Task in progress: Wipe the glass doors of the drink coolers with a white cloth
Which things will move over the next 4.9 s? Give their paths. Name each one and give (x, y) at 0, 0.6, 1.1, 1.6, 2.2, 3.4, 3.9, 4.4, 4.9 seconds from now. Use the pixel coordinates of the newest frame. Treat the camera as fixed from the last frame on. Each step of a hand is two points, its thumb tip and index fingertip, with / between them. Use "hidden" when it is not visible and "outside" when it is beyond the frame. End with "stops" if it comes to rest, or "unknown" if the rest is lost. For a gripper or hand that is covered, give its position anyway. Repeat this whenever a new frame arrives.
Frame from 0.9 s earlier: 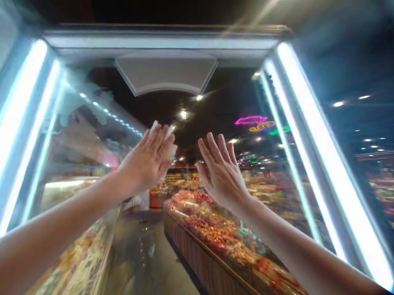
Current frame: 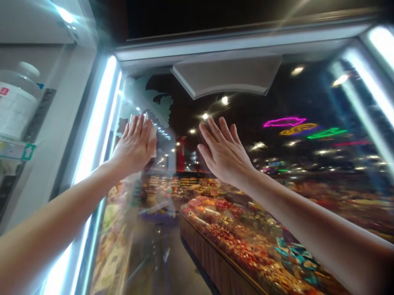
white cloth: (145, 138) (137, 174) (174, 238) (234, 273) outside outside outside outside outside
left hand: (157, 143)/(152, 122) (147, 176)/(138, 148) (189, 269)/(188, 231) outside/(260, 281) outside outside outside outside outside
right hand: (200, 146)/(201, 125) (180, 161)/(181, 136) (242, 245)/(246, 213) outside outside outside outside outside outside

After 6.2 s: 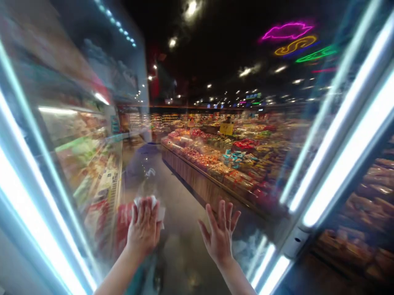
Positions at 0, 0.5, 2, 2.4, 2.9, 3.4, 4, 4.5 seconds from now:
white cloth: (151, 210) (221, 218) (209, 161) (159, 157) (51, 121) (56, 167) (111, 198) (191, 208)
left hand: (161, 222)/(158, 206) (216, 224)/(233, 212) (198, 167)/(223, 147) (153, 163)/(166, 141) (91, 148)/(66, 119) (80, 170)/(49, 149) (126, 204)/(110, 190) (190, 220)/(199, 206)
right hand: (201, 218)/(209, 207) (230, 209)/(242, 197) (214, 193)/(229, 180) (189, 194)/(196, 180) (172, 194)/(178, 178) (170, 202)/(175, 187) (174, 212)/(175, 200) (216, 222)/(223, 208)

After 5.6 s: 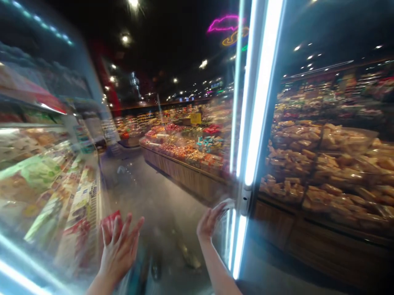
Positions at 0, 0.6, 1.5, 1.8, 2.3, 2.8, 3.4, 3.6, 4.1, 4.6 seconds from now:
white cloth: (225, 205) (187, 207) (118, 204) (75, 181) outside outside outside (132, 25) (140, 29) outside
left hand: (140, 236)/(141, 223) (142, 233)/(140, 221) (103, 226)/(91, 215) (59, 197)/(44, 179) (26, 176)/outside (11, 147)/outside (79, 81)/(55, 37) (92, 72)/(64, 28) (91, 74)/(65, 27) (7, 64)/outside
right hand: (205, 213)/(223, 206) (165, 224)/(176, 212) (138, 217)/(116, 204) (109, 194)/(66, 177) (25, 124)/outside outside (132, 25)/outside (155, 86)/(131, 18) (161, 88)/(135, 32) outside

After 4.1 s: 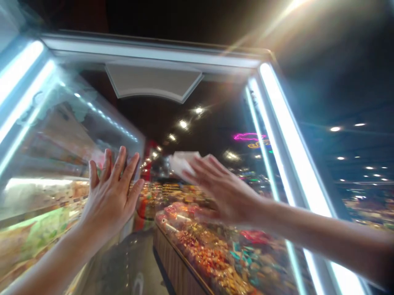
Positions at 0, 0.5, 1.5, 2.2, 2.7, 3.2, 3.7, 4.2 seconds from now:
white cloth: (185, 163) (162, 107) outside outside hidden outside outside outside
left hand: (138, 181)/(138, 155) (94, 168)/(95, 147) outside/(5, 267) outside unknown
right hand: (192, 208)/(181, 164) (146, 145)/(154, 112) outside outside unknown

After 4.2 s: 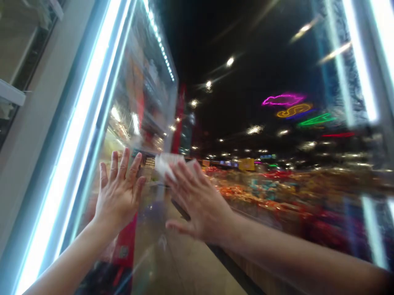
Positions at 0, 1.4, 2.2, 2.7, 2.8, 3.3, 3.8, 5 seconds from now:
white cloth: (171, 166) (230, 152) (375, 222) outside outside outside (264, 289) (122, 240)
left hand: (141, 179)/(140, 155) (172, 209)/(171, 183) (230, 253)/(234, 218) (211, 294)/(220, 261) (207, 294)/(220, 263) outside/(209, 279) outside outside
right hand: (166, 208)/(165, 159) (231, 200)/(227, 158) (319, 268)/(358, 232) outside outside outside outside outside/(114, 255)

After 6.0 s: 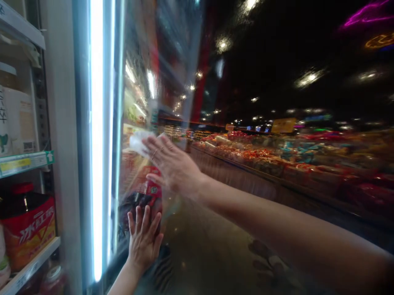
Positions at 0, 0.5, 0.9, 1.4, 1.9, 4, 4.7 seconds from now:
white cloth: (145, 143) (254, 192) (327, 283) outside outside (342, 20) outside
left hand: (157, 229)/(158, 214) (163, 235)/(163, 220) (219, 267)/(236, 256) outside outside (252, 49)/outside outside
right hand: (145, 181)/(141, 152) (229, 238)/(240, 208) outside/(319, 290) outside outside (336, 52)/outside outside

